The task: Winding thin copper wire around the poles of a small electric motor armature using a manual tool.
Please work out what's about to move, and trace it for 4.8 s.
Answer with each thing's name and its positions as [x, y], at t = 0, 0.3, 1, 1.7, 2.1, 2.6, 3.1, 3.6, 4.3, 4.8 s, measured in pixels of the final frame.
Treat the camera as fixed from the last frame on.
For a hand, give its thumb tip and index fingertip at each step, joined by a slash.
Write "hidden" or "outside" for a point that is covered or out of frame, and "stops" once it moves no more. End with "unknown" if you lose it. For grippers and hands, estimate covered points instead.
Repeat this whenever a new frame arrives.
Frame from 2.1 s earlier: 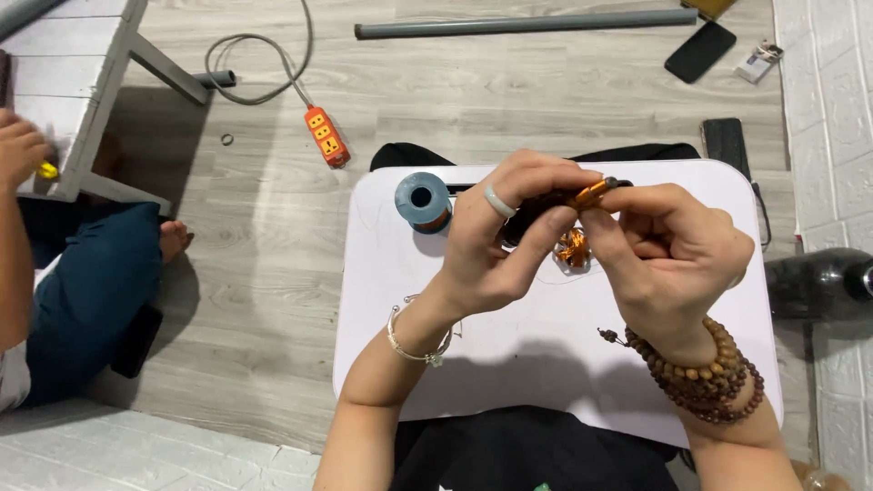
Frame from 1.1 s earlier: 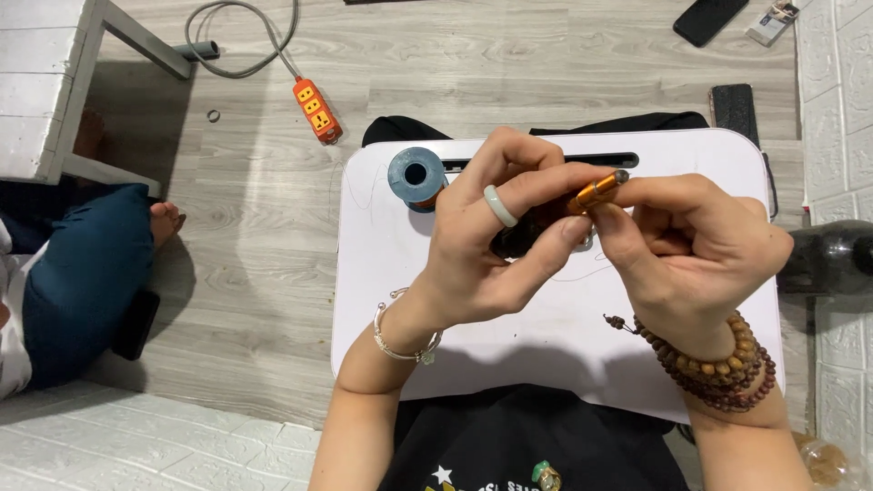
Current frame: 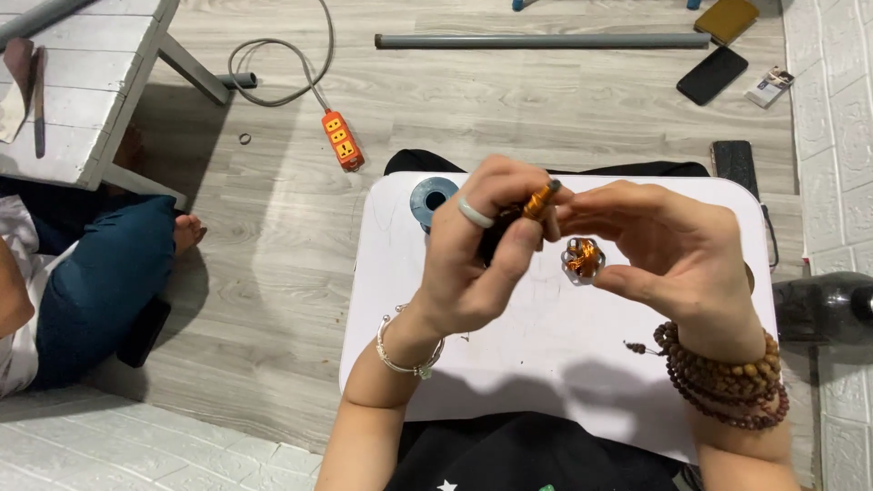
dark green motor armature with shaft: [510, 226] [479, 206] [479, 209] [487, 212] [504, 211] [490, 197] [492, 198] [516, 206] [507, 202] [469, 184]
thin copper wire strand: hidden hidden [522, 288] [570, 210] [600, 197] [571, 238] [577, 198] [594, 228] [637, 296] hidden
left hand: [530, 222]/[549, 198] [488, 199]/[515, 171] [496, 205]/[517, 171] [510, 201]/[526, 169] [532, 196]/[545, 163] [517, 180]/[532, 152] [519, 182]/[534, 152] [547, 193]/[558, 163] [539, 188]/[557, 169] [493, 168]/[510, 142]
right hand: [594, 277]/[578, 199] [550, 293]/[526, 238] [568, 264]/[543, 261] [576, 234]/[616, 205] [610, 216]/[636, 213] [591, 251]/[591, 248] [596, 260]/[586, 276] [612, 267]/[610, 273] [689, 215]/[690, 223] [794, 177]/[814, 175]

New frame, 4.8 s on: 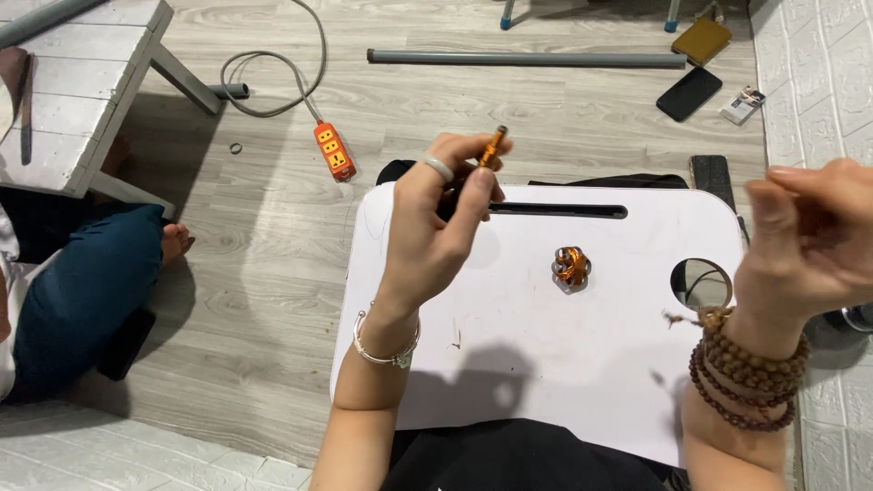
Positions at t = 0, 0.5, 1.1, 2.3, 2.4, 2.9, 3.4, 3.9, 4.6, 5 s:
dark green motor armature with shaft: [462, 188] [473, 215] [554, 244] [488, 246] [473, 242] [453, 253] [443, 253] [436, 252] [346, 253] [372, 252]
thin copper wire strand: hidden hidden [576, 337] hidden hidden [536, 189] [532, 203] [530, 198] [495, 188] [511, 201]
left hand: [485, 173]/[501, 149] [493, 201]/[506, 167] [563, 240]/[581, 207] [503, 241]/[521, 206] [491, 237]/[509, 203] [474, 246]/[492, 208] [470, 239]/[483, 207] [459, 241]/[477, 204] [329, 246]/[336, 212] [370, 257]/[382, 218]
right hand: [762, 184]/[780, 182] [656, 291]/[665, 166] [580, 246]/[578, 242] [562, 207]/[563, 220] [562, 206]/[561, 220] [559, 190]/[555, 206] [567, 176]/[558, 189] [570, 166]/[569, 184] [592, 158]/[588, 172] [605, 140]/[603, 157]

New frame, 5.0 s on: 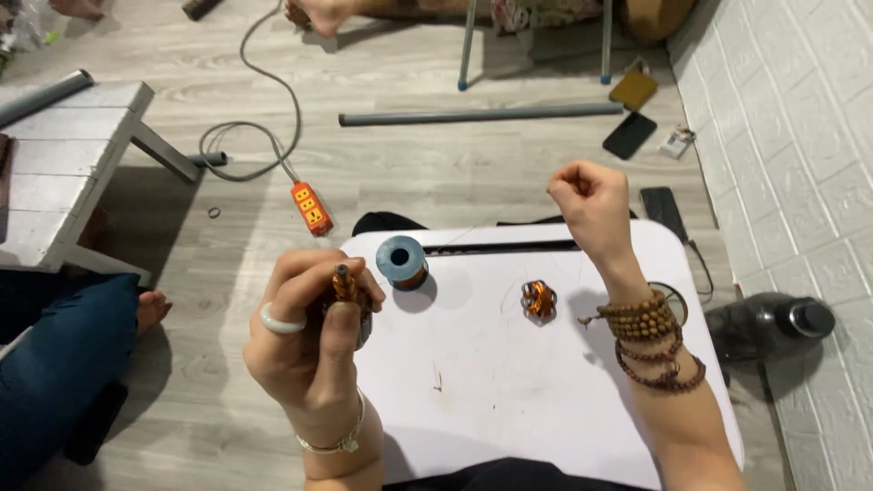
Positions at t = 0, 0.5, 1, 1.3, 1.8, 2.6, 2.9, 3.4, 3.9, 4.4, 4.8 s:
dark green motor armature with shaft: [344, 297] [366, 294] [478, 277] [457, 270] [418, 267] [414, 276] [389, 251] [348, 253] [324, 249] [337, 275] [341, 274]
thin copper wire strand: [471, 243] hidden hidden hidden [472, 302] [474, 299] [476, 282] [514, 253] [535, 266] [510, 248] [520, 238]
left hand: [342, 302]/[351, 267] [373, 297]/[383, 269] [489, 285]/[503, 246] [473, 259]/[490, 228] [442, 251]/[454, 224] [440, 264]/[453, 234] [410, 242]/[424, 215] [342, 239]/[354, 209] [329, 242]/[342, 211] [351, 263]/[365, 232] [361, 263]/[371, 233]
right hand: [552, 182]/[552, 198] [559, 176]/[558, 186] [536, 295]/[532, 233] [546, 289]/[521, 251] [555, 260]/[531, 240] [511, 276]/[515, 257] [547, 323]/[548, 312] [600, 230]/[589, 238] [587, 245]/[584, 241] [607, 227]/[604, 226] [601, 219]/[591, 220]

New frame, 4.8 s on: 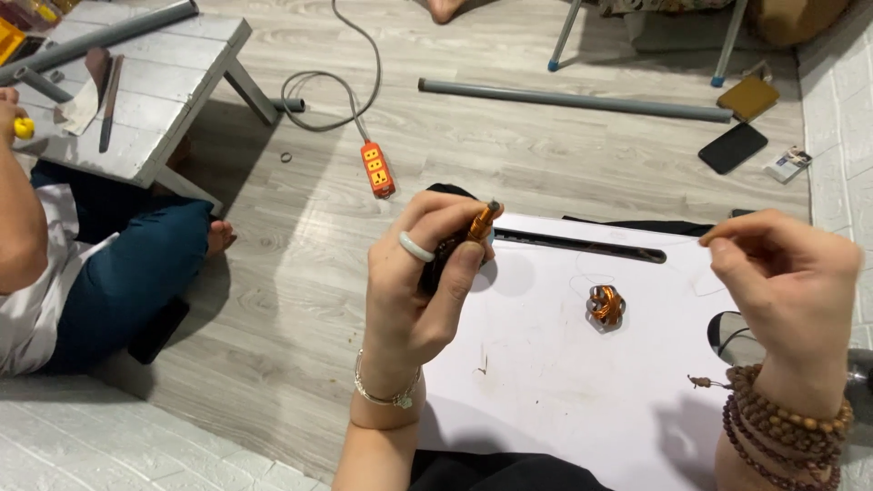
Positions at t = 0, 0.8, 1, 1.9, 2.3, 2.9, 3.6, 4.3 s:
dark green motor armature with shaft: [450, 250] [602, 294] [606, 296] [607, 293] [563, 296] [535, 300] [584, 327] [596, 328]
thin copper wire strand: [634, 245] hidden hidden hidden [598, 297] [619, 323] [633, 349] [622, 342]
left hand: [473, 242]/[488, 212] [607, 299]/[636, 265] [610, 303]/[636, 268] [612, 302]/[636, 265] [585, 289]/[610, 261] [557, 299]/[582, 276] [600, 333]/[624, 302] [615, 332]/[647, 299]
right hand: [717, 241]/[705, 239] [636, 326]/[644, 311] [631, 302]/[631, 311] [642, 287]/[645, 294] [661, 290]/[654, 300] [698, 327]/[682, 326] [714, 374]/[707, 320] [651, 336]/[651, 330]

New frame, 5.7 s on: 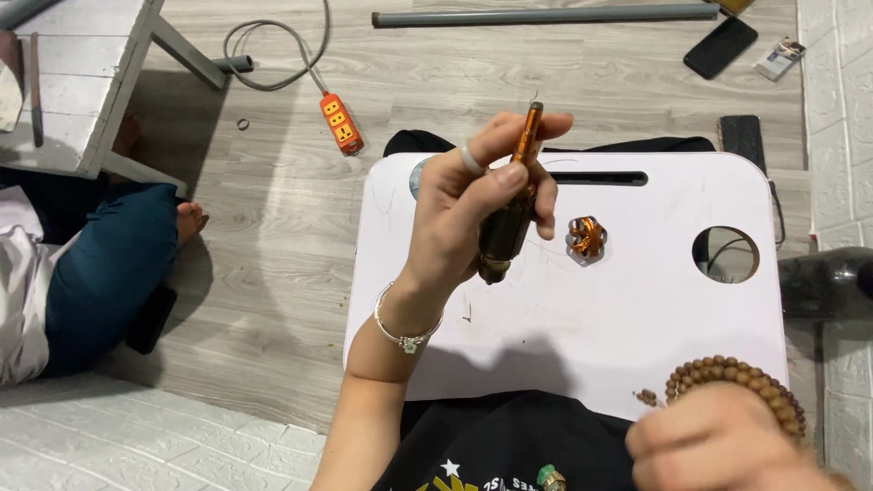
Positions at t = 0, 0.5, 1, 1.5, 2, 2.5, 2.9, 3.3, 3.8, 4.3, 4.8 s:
dark green motor armature with shaft: [507, 218] [484, 216] [499, 223] [561, 203] [568, 200] [588, 219] [627, 227] [639, 259] [727, 272] [681, 278] [622, 267]
thin copper wire strand: hidden hidden hidden hidden [508, 251] [491, 246] [492, 248] [493, 250] [494, 251] stops
left hand: [518, 170]/[548, 131] [479, 163]/[496, 109] [498, 186]/[502, 123] [543, 177]/[545, 110] [479, 163]/[490, 80] [518, 202]/[508, 181] [556, 251]/[565, 179] [540, 242]/[531, 239] [278, 169]/[285, 180] [317, 206]/[327, 195] [543, 250]/[543, 257]
right hand: [662, 489]/[690, 490] outside [685, 351]/[687, 366] [544, 228]/[547, 188] [562, 222]/[553, 179] [588, 245]/[565, 204] [628, 248]/[611, 225] [633, 284]/[626, 264] [714, 292]/[710, 272] [671, 299]/[670, 275] [613, 289]/[616, 263]

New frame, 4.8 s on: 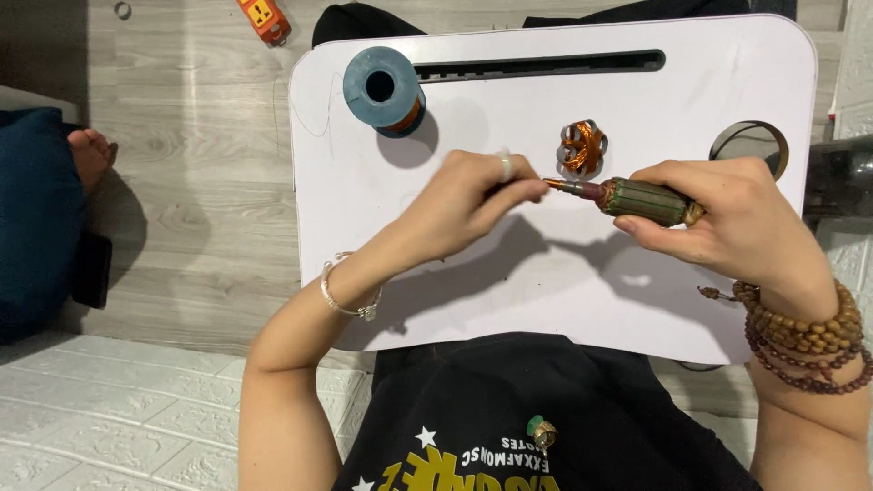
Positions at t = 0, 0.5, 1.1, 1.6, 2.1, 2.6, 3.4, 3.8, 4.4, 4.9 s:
dark green motor armature with shaft: [638, 202] [792, 210] [699, 203] [744, 197] [681, 188] [662, 187] [620, 195] stops
small round copper-wound motor core: [581, 149] [581, 149] [581, 149] [581, 149] [581, 149] [530, 158] [363, 205] [465, 196] [681, 184] [628, 144]
thin copper wire strand: [469, 187] [470, 197] [465, 202] [462, 206] [584, 250] [305, 208] hidden hidden [526, 244] [526, 172]
left hand: [539, 188]/[537, 194] [63, 86]/[90, 98] [507, 165]/[507, 162] [114, 157]/[156, 167] [537, 292]/[524, 284] outside [75, 269]/[114, 292] [15, 256]/[40, 267] [204, 316]/[203, 325] [14, 200]/[29, 185]
right hand: [623, 226]/[628, 192] [757, 229]/[757, 197] [680, 225]/[690, 188] [718, 218]/[728, 185] [669, 206]/[677, 185] [647, 198]/[651, 190] [372, 262]/[330, 232] [429, 244]/[425, 236] [677, 175]/[649, 193] [619, 144]/[578, 154]

